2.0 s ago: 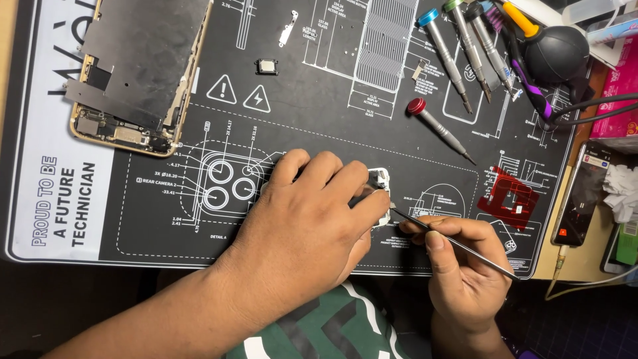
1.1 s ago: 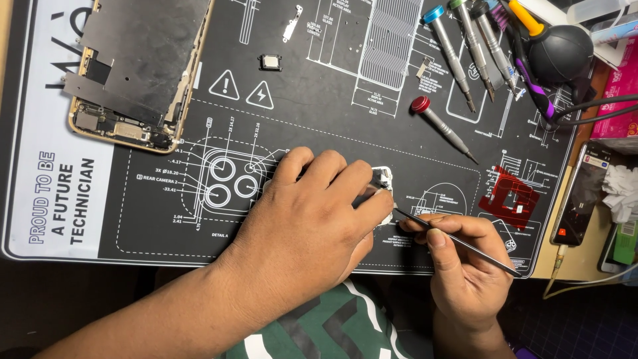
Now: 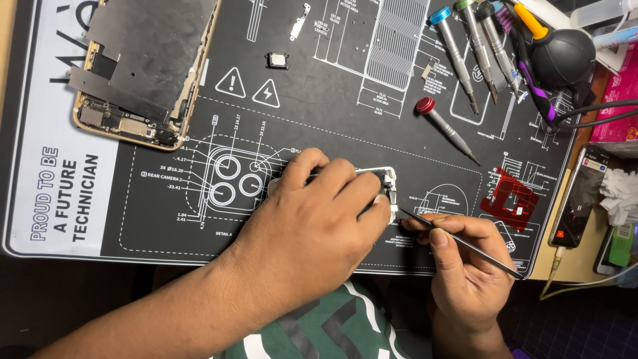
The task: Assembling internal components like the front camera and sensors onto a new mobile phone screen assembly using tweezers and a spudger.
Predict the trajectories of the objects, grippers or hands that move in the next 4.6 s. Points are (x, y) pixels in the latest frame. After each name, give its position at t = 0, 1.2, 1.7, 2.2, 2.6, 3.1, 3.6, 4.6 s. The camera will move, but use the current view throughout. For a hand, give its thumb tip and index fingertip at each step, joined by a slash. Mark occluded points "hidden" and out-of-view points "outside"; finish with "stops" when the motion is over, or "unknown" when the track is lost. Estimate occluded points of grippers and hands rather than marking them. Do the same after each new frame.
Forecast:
black tweezers: (460, 240) (459, 241) (458, 236) (458, 237) (457, 237) (457, 239) (498, 234) (486, 237)
white-framed phone screen assembly: (379, 189) (381, 187) (362, 186) (365, 179) (361, 178) (354, 189) (373, 198) (375, 255)
left hand: (356, 197)/(363, 214) (342, 201)/(345, 228) (353, 208)/(363, 226) (388, 206)/(397, 196) (372, 211)/(393, 197) (395, 225)/(400, 198) (396, 232)/(417, 197) (390, 235)/(388, 179)
right hand: (439, 233)/(440, 228) (443, 236)/(446, 230) (443, 231)/(444, 225) (438, 231)/(436, 223) (438, 230)/(435, 223) (435, 229)/(434, 219) (488, 225)/(491, 218) (471, 228)/(473, 220)

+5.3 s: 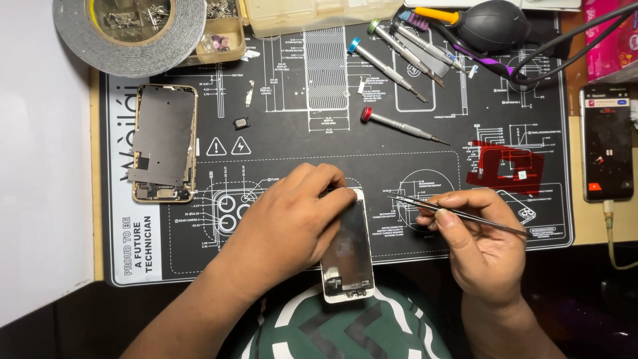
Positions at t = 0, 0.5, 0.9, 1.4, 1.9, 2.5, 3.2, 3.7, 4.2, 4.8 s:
black tweezers: (462, 214) (422, 101) (404, 90) (396, 99) (400, 93) (387, 124) (385, 121) (385, 123) (390, 119) (422, 101)
tiny clear plastic holder: hidden hidden hidden hidden hidden (333, 164) (319, 165) (318, 165) (328, 162) (353, 144)
left hand: (338, 213)/(338, 204) (332, 217)/(338, 202) (335, 217)/(339, 204) (328, 214)/(343, 196) (325, 215)/(344, 195) (322, 182)/(312, 150) (317, 171)/(313, 160) (321, 172)/(310, 168) (324, 178)/(314, 158) (325, 218)/(327, 209)
right hand: (443, 213)/(444, 204) (391, 104)/(392, 92) (386, 91)/(387, 82) (378, 105)/(380, 95) (381, 97)/(382, 91) (376, 127)/(377, 129) (373, 123)/(375, 127) (370, 126)/(371, 131) (373, 122)/(377, 128) (402, 107)/(404, 115)

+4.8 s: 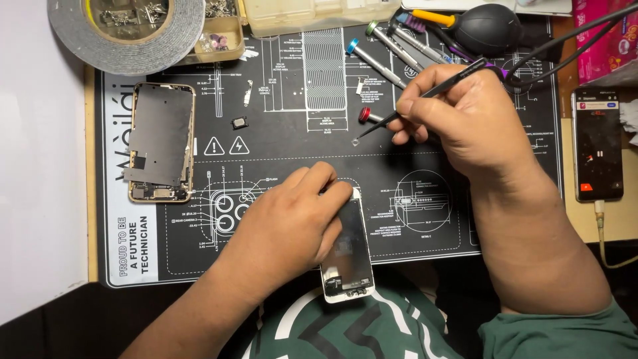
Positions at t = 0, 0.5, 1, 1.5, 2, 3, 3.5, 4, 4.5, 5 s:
black tweezers: (423, 99) (424, 169) (409, 185) (412, 192) (414, 200) (408, 200) (412, 203) (414, 202) (412, 203) (408, 204)
left hand: (326, 215)/(329, 206) (328, 203)/(320, 204) (328, 205)/(320, 204) (327, 203)/(318, 202) (328, 205)/(320, 203) (327, 206)/(330, 193) (332, 210)/(342, 194) (324, 204)/(318, 206) (320, 205)/(314, 207) (320, 204)/(312, 206)
right hand: (404, 105)/(405, 112) (407, 168)/(407, 177) (393, 180)/(397, 186) (395, 188)/(400, 192) (396, 195)/(400, 197) (390, 195)/(394, 196) (392, 198)/(398, 198) (395, 197)/(401, 195) (393, 198)/(399, 198) (387, 199)/(392, 201)

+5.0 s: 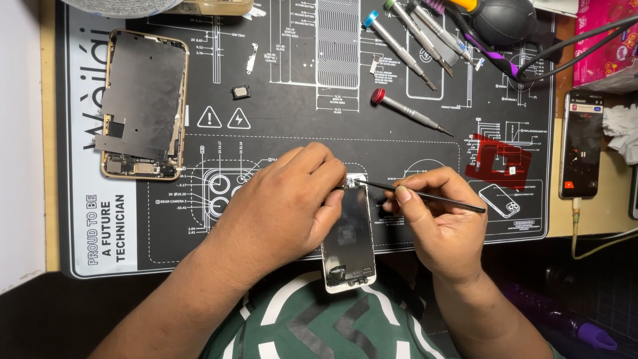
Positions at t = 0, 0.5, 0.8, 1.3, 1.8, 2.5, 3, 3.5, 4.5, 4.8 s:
black tweezers: (422, 195) (420, 199) (420, 203) (472, 155) (453, 146) (416, 196) (413, 191) (411, 191) (471, 190) (467, 191)
right hand: (400, 189)/(404, 191) (397, 194)/(403, 193) (399, 198)/(405, 198) (452, 145)/(458, 143) (436, 139)/(441, 134) (393, 201)/(393, 192) (392, 196)/(391, 187) (387, 194)/(388, 186) (454, 186)/(463, 179) (451, 188)/(458, 180)

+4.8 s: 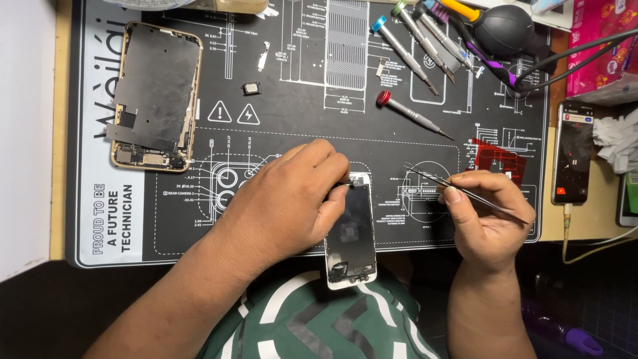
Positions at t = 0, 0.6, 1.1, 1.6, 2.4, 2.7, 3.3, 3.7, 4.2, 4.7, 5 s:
black tweezers: (467, 192) (468, 191) (460, 189) (479, 197) (468, 182) (463, 180) (456, 154) (436, 176) (377, 195) stops
small rectangular earpiece speaker: (250, 89) (250, 89) hidden hidden (337, 144) (335, 146) (326, 126) (346, 152) (367, 189) (390, 181) (408, 166)
left hand: (334, 187)/(325, 188) (342, 185)/(331, 184) (255, 101)/(246, 100) (254, 89)/(249, 95) (325, 132)/(340, 131) (321, 129)/(339, 130) (323, 120)/(328, 110) (343, 157)/(351, 133) (353, 193)/(361, 193) (347, 178)/(349, 175) (340, 188)/(360, 177)
right hand: (451, 189)/(458, 182) (456, 182)/(460, 171) (431, 196)/(432, 171) (434, 198)/(434, 174) (433, 195)/(435, 172) (434, 194)/(435, 172) (427, 186)/(426, 162) (419, 189)/(419, 172) (372, 195)/(377, 183) (395, 183)/(404, 175) (413, 164)/(412, 155)

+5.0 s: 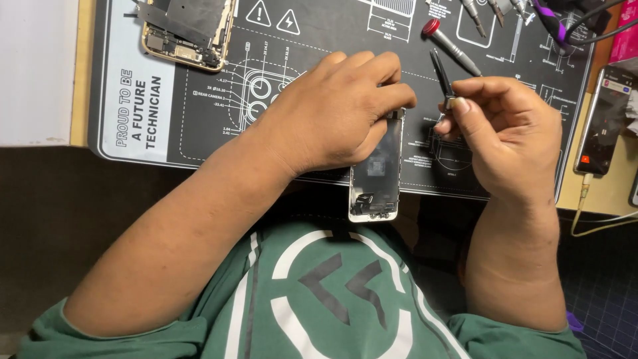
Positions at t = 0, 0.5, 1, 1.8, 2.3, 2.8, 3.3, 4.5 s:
small rectangular earpiece speaker: (451, 103) (406, 149) (400, 152) (389, 115) (381, 115) stops
left hand: (377, 118)/(400, 107) (369, 120)/(403, 93) (370, 122)/(400, 101) (374, 120)/(375, 114) (365, 125)/(366, 115) (361, 121)/(365, 113) (361, 121)/(365, 113) (363, 121)/(375, 108)
right hand: (457, 100)/(458, 90) (418, 149)/(402, 115) (412, 153)/(394, 114) (404, 117)/(401, 109) (396, 113)/(394, 109) (393, 114)/(389, 110) (393, 121)/(386, 100) (398, 125)/(390, 119)

